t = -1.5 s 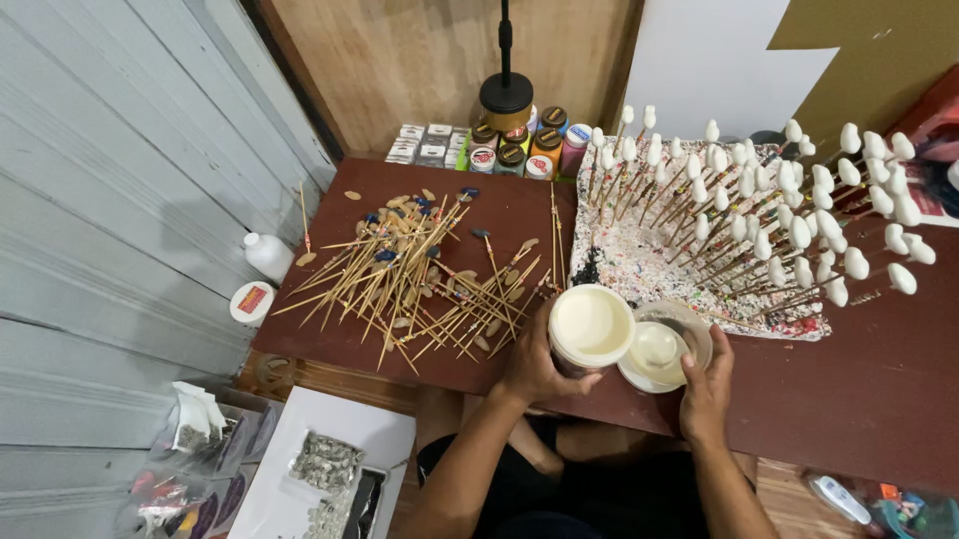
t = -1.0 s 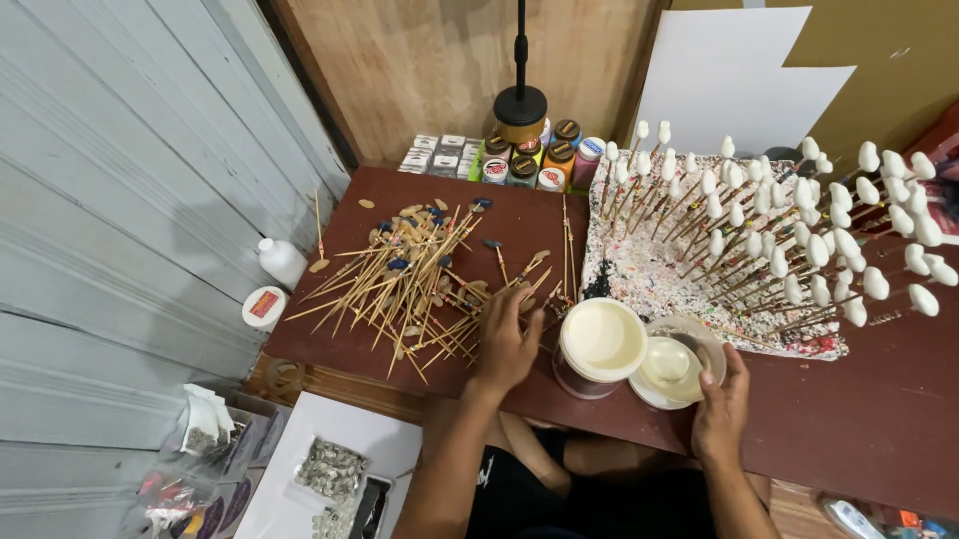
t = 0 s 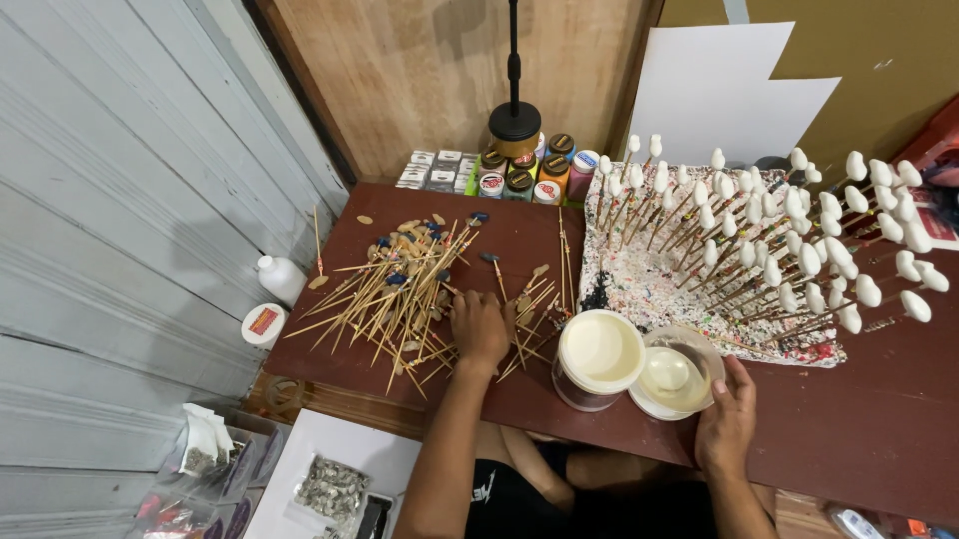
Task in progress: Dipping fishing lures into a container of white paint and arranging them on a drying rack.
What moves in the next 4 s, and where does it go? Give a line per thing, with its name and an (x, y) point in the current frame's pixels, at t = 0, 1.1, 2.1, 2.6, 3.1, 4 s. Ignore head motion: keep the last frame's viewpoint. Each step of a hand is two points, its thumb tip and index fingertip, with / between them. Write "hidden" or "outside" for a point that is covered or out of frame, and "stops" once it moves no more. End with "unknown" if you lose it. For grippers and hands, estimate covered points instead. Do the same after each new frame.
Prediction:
fishing lure on a wooden skewer: (501, 284) (493, 275) (605, 326) (694, 336) (720, 361) (642, 336)
left hand: (511, 302)/(493, 305) (493, 270)/(499, 287) (600, 312)/(603, 323) (572, 307)/(563, 268) (591, 336)/(590, 319) (598, 421)/(578, 330)
right hand: (719, 383)/(732, 360) (722, 384)/(733, 361) (606, 368)/(602, 359) (737, 356)/(716, 346) (703, 356)/(692, 345) (637, 341)/(660, 360)

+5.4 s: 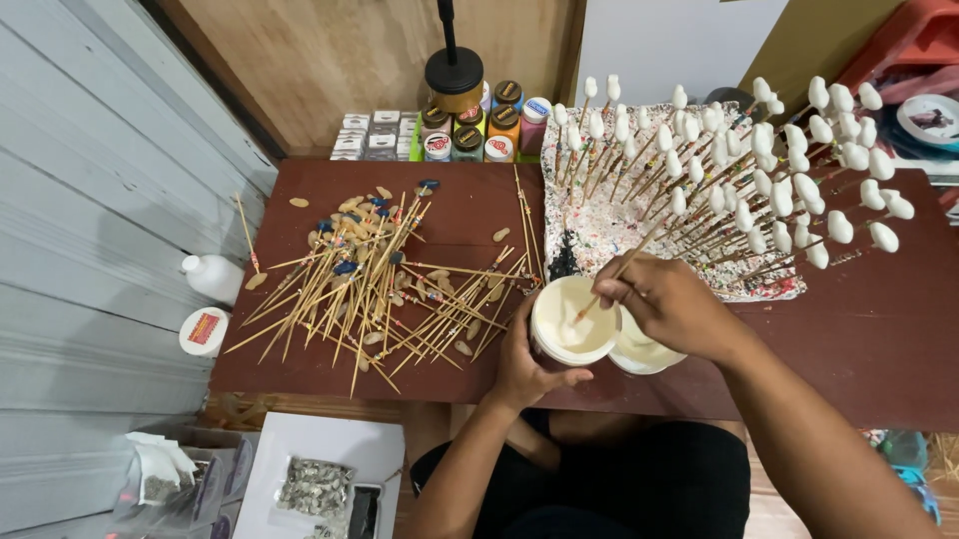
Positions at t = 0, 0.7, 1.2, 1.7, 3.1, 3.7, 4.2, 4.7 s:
fishing lure on a wooden skewer: (614, 279) (629, 275) (627, 271) (618, 289) (614, 311) (667, 354) (662, 362) (673, 343)
left hand: (589, 382)/(538, 295) (590, 384)/(541, 295) (590, 383)/(542, 295) (574, 388)/(542, 294) (525, 345)/(534, 290) stops
right hand: (601, 286)/(605, 300) (616, 285)/(625, 297) (603, 289)/(615, 303) (610, 287)/(620, 304) (594, 312)/(611, 329) (675, 359)/(644, 351) (667, 373)/(643, 368) (672, 363)/(636, 325)

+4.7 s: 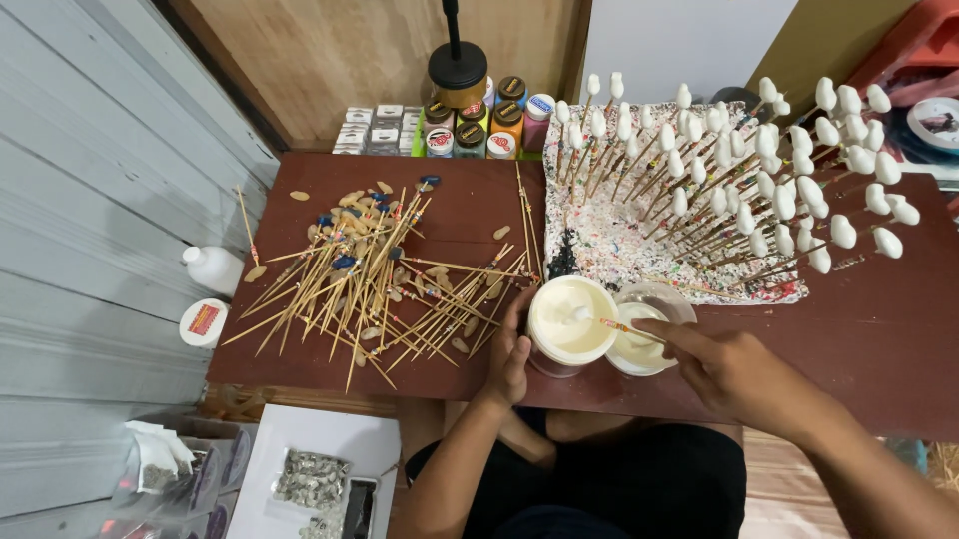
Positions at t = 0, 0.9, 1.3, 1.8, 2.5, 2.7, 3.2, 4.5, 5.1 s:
fishing lure on a wooden skewer: (674, 343) (690, 344) (685, 347) (685, 349) (687, 356) (680, 350) (684, 346) (701, 339) (701, 334)
right hand: (673, 363)/(637, 325) (676, 340)/(657, 315) (670, 343)/(654, 320) (670, 343)/(646, 322) (662, 349)/(636, 321) (662, 344)/(638, 319) (675, 341)/(653, 323) (655, 323)/(644, 322) (653, 325)/(649, 324)

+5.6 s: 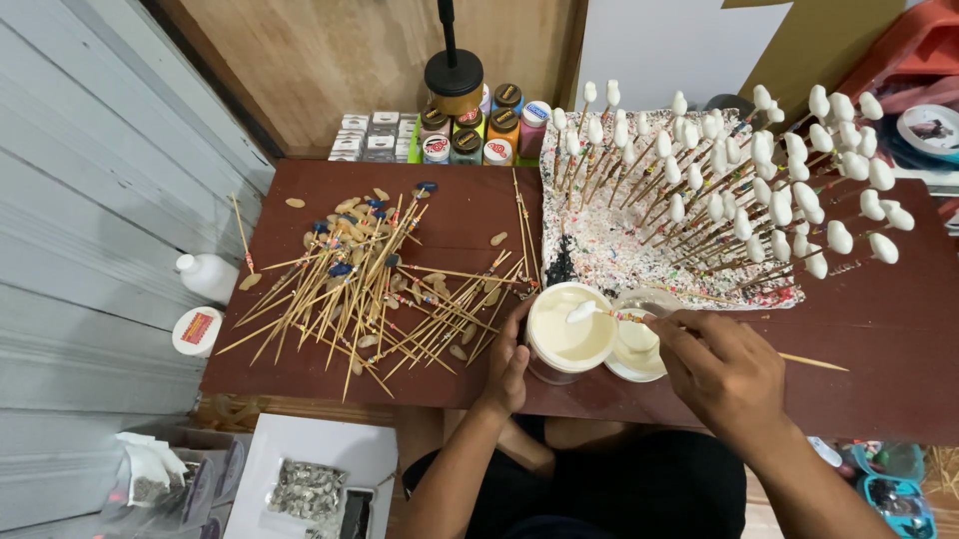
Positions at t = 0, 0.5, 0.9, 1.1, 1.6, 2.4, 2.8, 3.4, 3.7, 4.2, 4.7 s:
fishing lure on a wooden skewer: (701, 337) (706, 335) (702, 333) (701, 331) (685, 329) (679, 332) (684, 335) (734, 331) (753, 336) stops
right hand: (668, 328)/(654, 319) (670, 324)/(661, 320) (663, 325)/(659, 316) (662, 325)/(658, 316) (671, 331)/(661, 314) (671, 331)/(657, 325) (680, 332)/(669, 326) (727, 336)/(713, 325) (725, 340)/(718, 346) (705, 342)/(698, 350) (707, 344)/(698, 350)

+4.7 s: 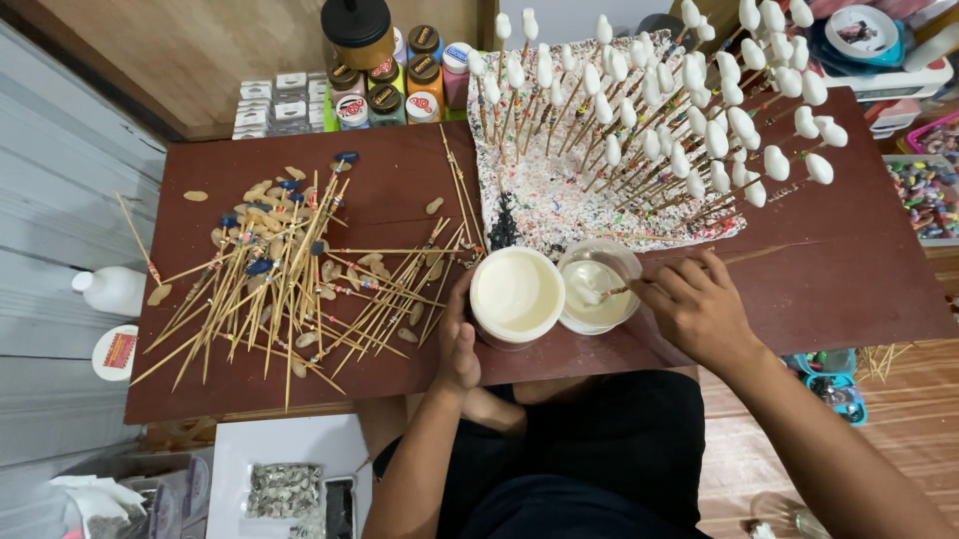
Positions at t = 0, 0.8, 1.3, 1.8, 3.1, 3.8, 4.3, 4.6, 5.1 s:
fishing lure on a wooden skewer: (689, 271) (693, 308) (695, 306) (693, 307) (702, 310) (701, 294) (698, 274) (746, 222) (730, 206)
right hand: (650, 285)/(643, 291) (670, 307)/(669, 294) (675, 303)/(672, 293) (675, 304)/(670, 292) (679, 302)/(679, 304) (686, 292)/(675, 284) (705, 284)/(702, 275) (725, 228)/(728, 224) (710, 206)/(714, 204)

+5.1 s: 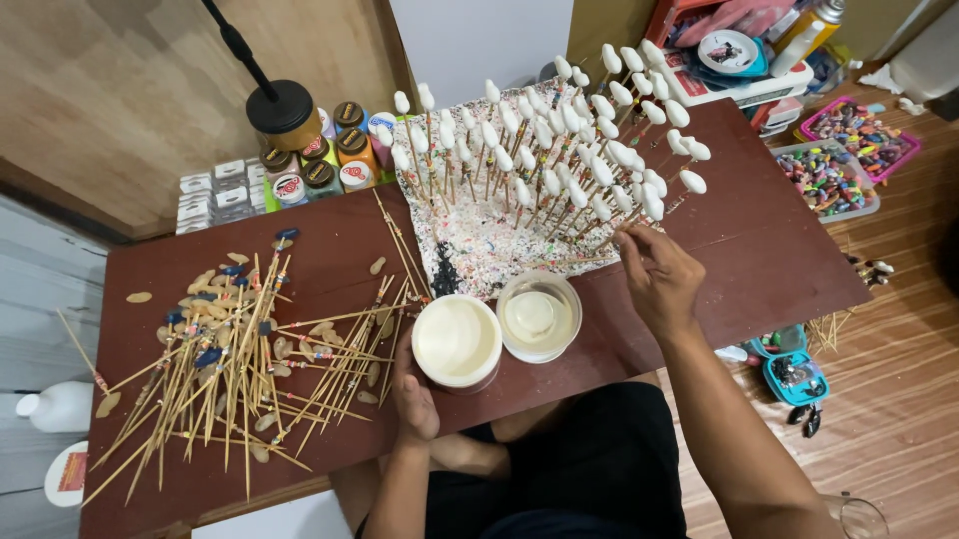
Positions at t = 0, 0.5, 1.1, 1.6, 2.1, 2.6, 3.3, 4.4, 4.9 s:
fishing lure on a wooden skewer: (637, 229) (626, 224) (620, 228) (617, 228) (617, 228) (614, 232) (614, 232) hidden hidden
left hand: (404, 380)/(417, 323) (407, 378)/(414, 324) (406, 377)/(415, 323) (407, 378)/(412, 325) (406, 376)/(415, 324) (405, 374)/(416, 323) (406, 372)/(417, 321) (342, 380)/(333, 354) (326, 368)/(302, 356)
right hand: (619, 232)/(622, 230) (611, 234)/(619, 225) (610, 235)/(615, 229) (602, 237)/(609, 230) (605, 235)/(611, 228) (601, 241)/(606, 230) (599, 250)/(602, 241) (602, 286)/(600, 278) (599, 287)/(597, 279)

